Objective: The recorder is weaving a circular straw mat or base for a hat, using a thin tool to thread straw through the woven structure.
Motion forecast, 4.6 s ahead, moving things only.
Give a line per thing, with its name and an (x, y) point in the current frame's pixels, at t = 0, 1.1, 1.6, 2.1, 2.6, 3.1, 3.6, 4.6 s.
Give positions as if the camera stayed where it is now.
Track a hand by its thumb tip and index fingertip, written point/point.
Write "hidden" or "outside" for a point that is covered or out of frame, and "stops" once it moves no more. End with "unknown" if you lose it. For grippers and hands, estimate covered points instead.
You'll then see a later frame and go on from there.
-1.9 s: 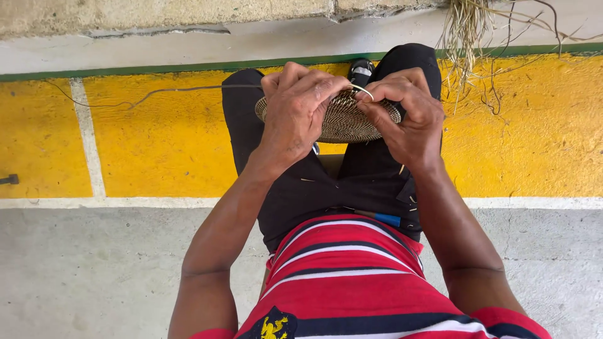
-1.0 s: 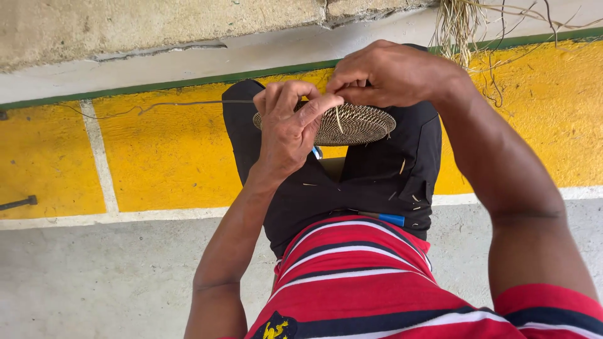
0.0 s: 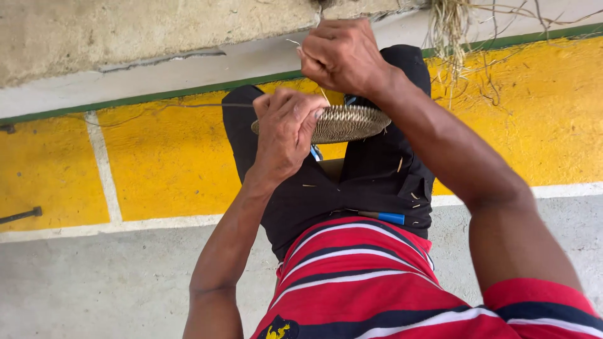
round woven straw mat: (327, 124) (314, 154) (307, 147) (305, 146) (324, 129) (324, 129) (318, 127) (315, 127)
short pale weaving straw: (324, 95) (338, 114) (343, 105) (342, 104) (339, 64) (342, 61) (350, 108) (339, 116)
left hand: (323, 110)/(325, 100) (289, 151)/(278, 146) (285, 134)/(279, 134) (288, 127)/(277, 127) (327, 107)/(327, 100) (325, 110)/(326, 104) (321, 104)/(340, 89) (318, 109)/(340, 97)
right hand: (307, 44)/(330, 57) (368, 164)/(355, 153) (361, 154)/(345, 144) (360, 144)/(332, 136) (353, 104)/(352, 77) (338, 80)/(353, 98) (351, 132)/(354, 115) (353, 97)/(345, 87)

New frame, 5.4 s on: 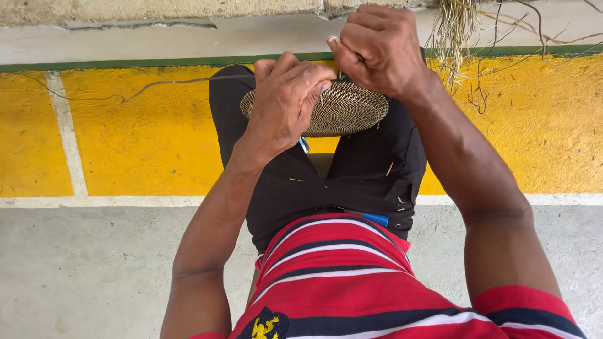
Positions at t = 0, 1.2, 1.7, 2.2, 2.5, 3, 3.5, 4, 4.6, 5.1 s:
short pale weaving straw: (339, 73) (351, 84) (346, 84) (338, 94) (331, 69) (325, 72) (344, 93) hidden hidden (333, 99)
left hand: (328, 85)/(333, 77) (322, 87)/(339, 77) (321, 87)/(340, 75) (323, 97)/(340, 86) (327, 90)/(327, 82) (323, 84)/(323, 79) (322, 93)/(335, 82) (319, 94)/(338, 80) (320, 96)/(340, 79) (323, 101)/(342, 89)
right hand: (335, 37)/(363, 55) (339, 99)/(350, 90) (338, 93)/(342, 83) (340, 67)/(331, 64) (337, 63)/(333, 62) (324, 33)/(343, 46) (347, 108)/(341, 92) (344, 103)/(358, 88) (342, 98)/(354, 87) (342, 82)/(331, 71)

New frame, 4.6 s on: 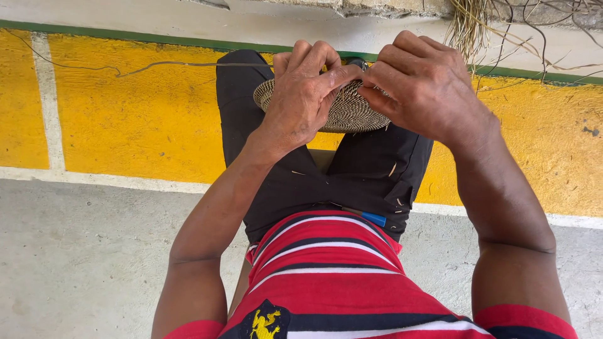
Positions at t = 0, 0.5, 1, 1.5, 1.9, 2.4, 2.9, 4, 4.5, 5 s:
short pale weaving straw: hidden (351, 92) (353, 66) (348, 78) hidden hidden hidden hidden hidden hidden
left hand: (338, 87)/(362, 72) (341, 93)/(365, 83) (349, 85)/(349, 76) (345, 87)/(351, 77) (336, 88)/(360, 75) (339, 89)/(364, 75) (339, 94)/(364, 83) (339, 87)/(339, 80) (322, 89)/(342, 74) (328, 91)/(330, 69)
right hand: (361, 93)/(376, 82) (363, 76)/(354, 63) (361, 59)/(355, 57) (365, 72)/(362, 78) (363, 102)/(367, 87) (367, 92)/(376, 86) (367, 91)/(367, 61) (347, 78)/(359, 82) (355, 91)/(351, 76) (352, 90)/(347, 76)

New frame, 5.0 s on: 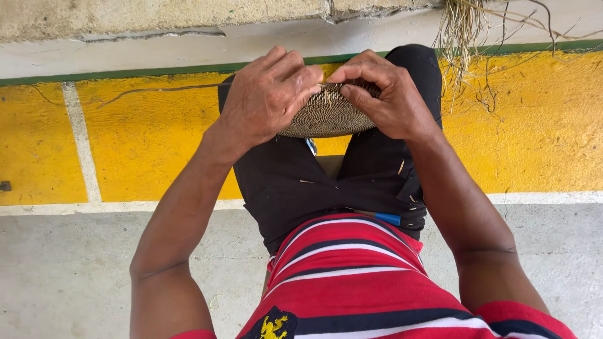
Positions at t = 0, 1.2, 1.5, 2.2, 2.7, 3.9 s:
round woven straw mat: (322, 111) (326, 141) (323, 133) (326, 94) stops
blue-handled awl: (382, 218) (382, 218) (382, 218) (381, 193) (381, 178) (341, 85)
left hand: (317, 96)/(314, 74) (312, 175)/(315, 162) (320, 149)/(325, 140) (323, 62)/(324, 58) (325, 66)/(327, 56) (329, 82)/(332, 73)
right hand: (341, 91)/(334, 78) (364, 170)/(360, 157) (362, 143)/(363, 139) (366, 217)/(364, 211) (375, 195)/(376, 183) (348, 103)/(352, 79)

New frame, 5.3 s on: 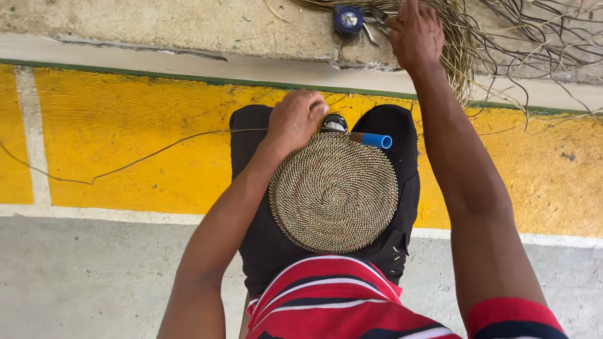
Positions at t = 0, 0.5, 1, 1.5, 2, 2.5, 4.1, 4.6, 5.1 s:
small knife: hidden (432, 117) (460, 144) (417, 139) (432, 163) (408, 179) (428, 191) (464, 171) (467, 140)
thin pale straw strand: (275, 12) (264, 1) (275, 12) (374, 97) (474, 127) (378, 144) hidden hidden hidden
long pale straw strand: hidden hidden hidden hidden hidden hidden (320, 4) (320, 16) (321, 44)
left hand: (323, 104)/(319, 108) outside outside (361, 93)/(361, 88) (388, 174)/(385, 166) (373, 181)/(375, 175) (307, 1)/(298, 1) unknown
right hand: (397, 29)/(407, 3) (417, 105)/(420, 110) (440, 125)/(440, 129) (387, 129)/(385, 122) (398, 163)/(387, 158) (386, 176)/(383, 175) (409, 179)/(410, 175) (442, 157)/(442, 157) (437, 117)/(431, 110)

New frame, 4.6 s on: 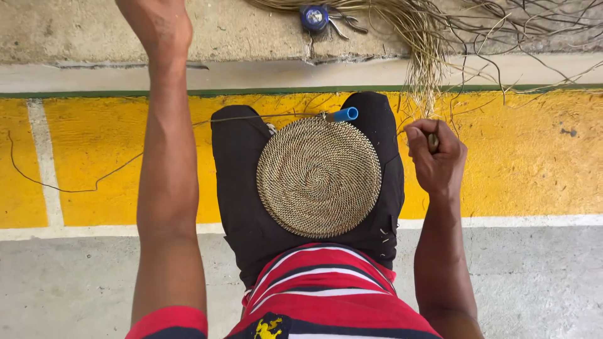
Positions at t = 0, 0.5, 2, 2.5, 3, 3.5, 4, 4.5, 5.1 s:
small knife: (433, 140) (419, 102) (473, 146) (441, 137) (402, 126) (350, 112) (376, 94) (362, 136) (368, 136)
long pale straw strand: (286, 14) (270, 23) (263, 78) (334, 122) (352, 158) (365, 169) (378, 167) (378, 171) (377, 176)
right hand: (411, 129)/(413, 131) (389, 84)/(385, 79) (452, 140)/(452, 142) (463, 192)/(461, 194) (483, 130)/(467, 132) (355, 124)/(360, 98) (379, 111)/(384, 93) (370, 138)/(367, 122) (374, 138)/(376, 122)

